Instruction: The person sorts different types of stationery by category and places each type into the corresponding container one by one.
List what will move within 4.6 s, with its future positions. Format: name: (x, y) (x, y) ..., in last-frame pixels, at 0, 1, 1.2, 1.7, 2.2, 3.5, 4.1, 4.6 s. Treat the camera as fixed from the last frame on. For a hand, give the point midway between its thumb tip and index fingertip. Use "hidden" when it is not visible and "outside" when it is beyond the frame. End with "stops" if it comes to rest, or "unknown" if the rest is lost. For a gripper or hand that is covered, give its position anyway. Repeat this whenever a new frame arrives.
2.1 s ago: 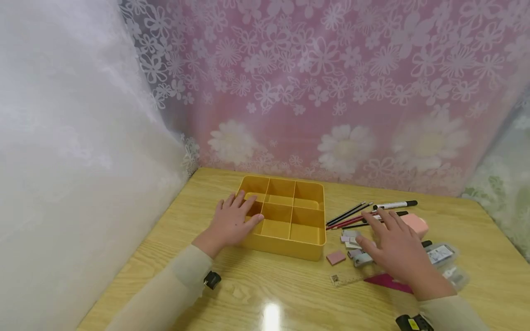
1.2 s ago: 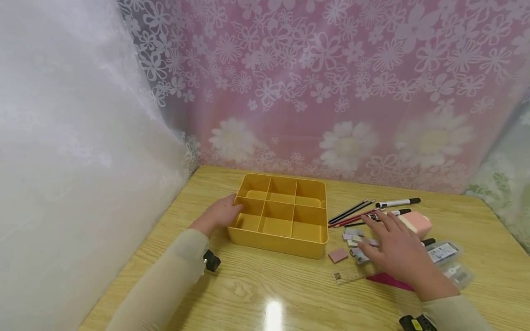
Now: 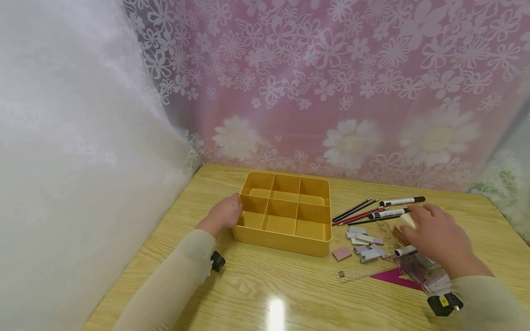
pink and yellow sticky note pad: (406, 224) (406, 226) (403, 225) (376, 201) (328, 186) (260, 180) (259, 187) (258, 192)
right hand: (406, 216) (412, 220) (408, 217) (379, 193) (330, 181) (261, 176) (260, 184) (261, 194)

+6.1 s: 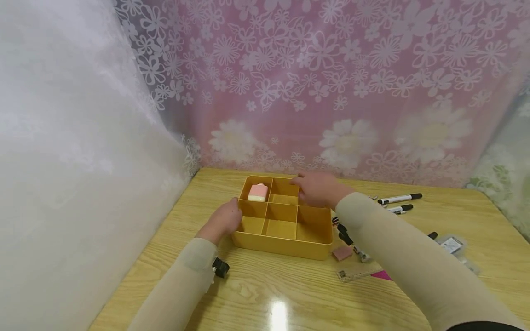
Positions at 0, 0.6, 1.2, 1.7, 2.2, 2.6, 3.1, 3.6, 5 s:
white marker with black cap: (401, 199) (401, 199) (401, 199) (401, 188) (401, 181) (401, 176) (356, 171) (306, 182) (261, 217)
right hand: (299, 189) (364, 186) (405, 192) unknown

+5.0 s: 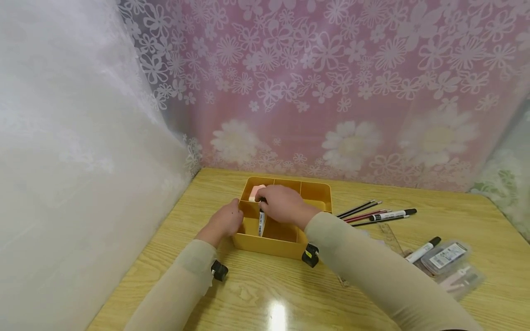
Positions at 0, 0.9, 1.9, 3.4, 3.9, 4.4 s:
right hand: (262, 204) (272, 200) (356, 190) (418, 220) unknown

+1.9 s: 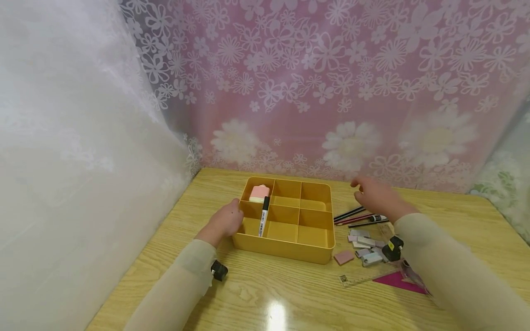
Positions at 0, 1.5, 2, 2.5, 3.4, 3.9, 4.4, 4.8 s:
white marker with black cap: (378, 218) (393, 218) (391, 215) (389, 213) (357, 195) (320, 186) (277, 195) (258, 208)
right hand: (356, 191) (418, 221) unknown

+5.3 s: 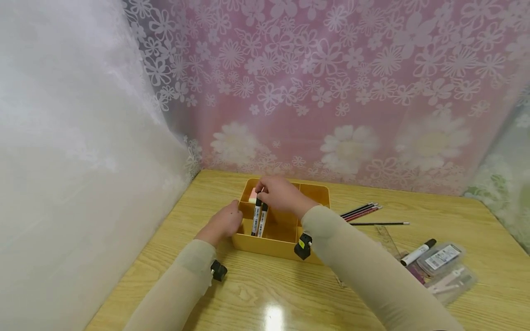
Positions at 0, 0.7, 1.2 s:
right hand: (262, 194) (267, 198) (274, 197)

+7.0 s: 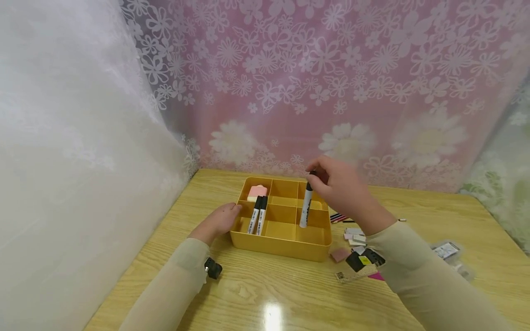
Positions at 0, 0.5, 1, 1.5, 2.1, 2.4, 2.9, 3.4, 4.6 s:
white marker with black cap: (306, 201) (270, 201) (260, 208) (257, 213) (249, 214) stops
right hand: (311, 176) (275, 177) (264, 184) (262, 195) (257, 194) (263, 191) (290, 191) (324, 199) (361, 229)

